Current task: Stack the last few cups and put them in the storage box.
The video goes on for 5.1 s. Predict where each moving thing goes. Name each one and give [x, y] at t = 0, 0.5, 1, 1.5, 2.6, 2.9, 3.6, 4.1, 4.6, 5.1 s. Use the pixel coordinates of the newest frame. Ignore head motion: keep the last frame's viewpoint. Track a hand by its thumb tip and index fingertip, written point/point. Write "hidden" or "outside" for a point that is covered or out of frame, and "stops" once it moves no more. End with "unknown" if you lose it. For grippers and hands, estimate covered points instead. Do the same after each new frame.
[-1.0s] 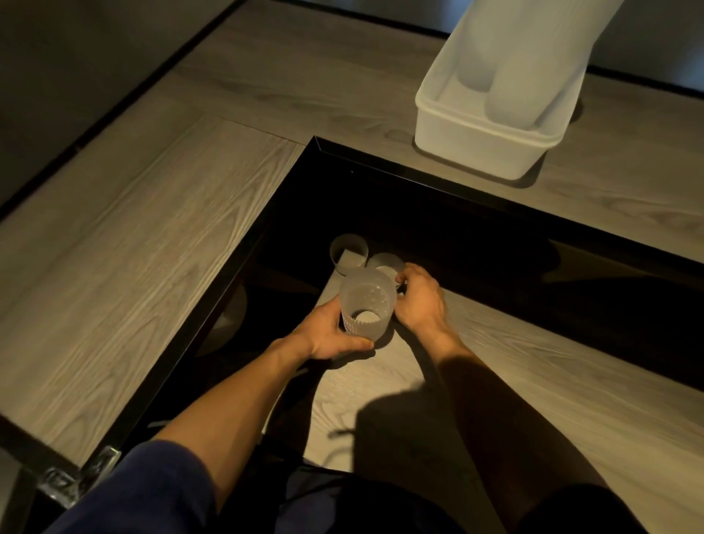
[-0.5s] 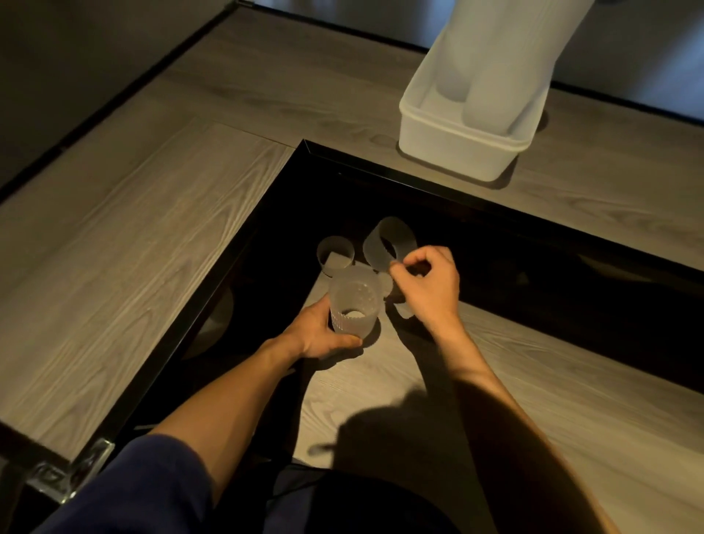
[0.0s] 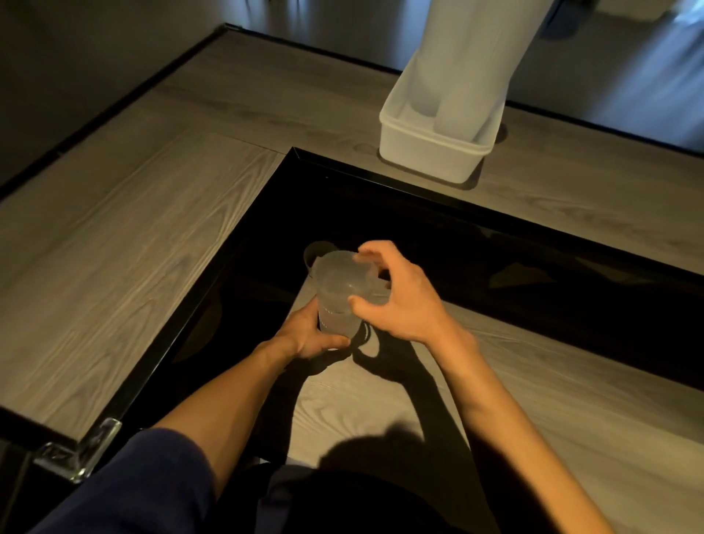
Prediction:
stack of translucent plastic cups: [339, 314] [336, 310] [321, 303] [317, 303] [327, 330] [332, 326] [398, 248] outside outside [443, 52]
translucent plastic cup: [319, 255] [319, 255] [319, 255] [324, 259] [326, 300] hidden hidden hidden hidden hidden
left hand: [347, 341]/[333, 297] [345, 344]/[328, 300] [331, 341]/[317, 304] [328, 339]/[313, 310] [337, 354]/[321, 309] [339, 359]/[323, 311] [394, 298]/[400, 245] [463, 81]/[457, 1] [474, 17]/outside [432, 100]/[426, 57]
right hand: [350, 298]/[358, 251] [353, 327]/[348, 265] [336, 304]/[332, 268] [330, 285]/[330, 273] [338, 318]/[338, 262] [338, 346]/[340, 268] [397, 258]/[422, 194] [486, 35]/outside outside [432, 81]/[468, 48]

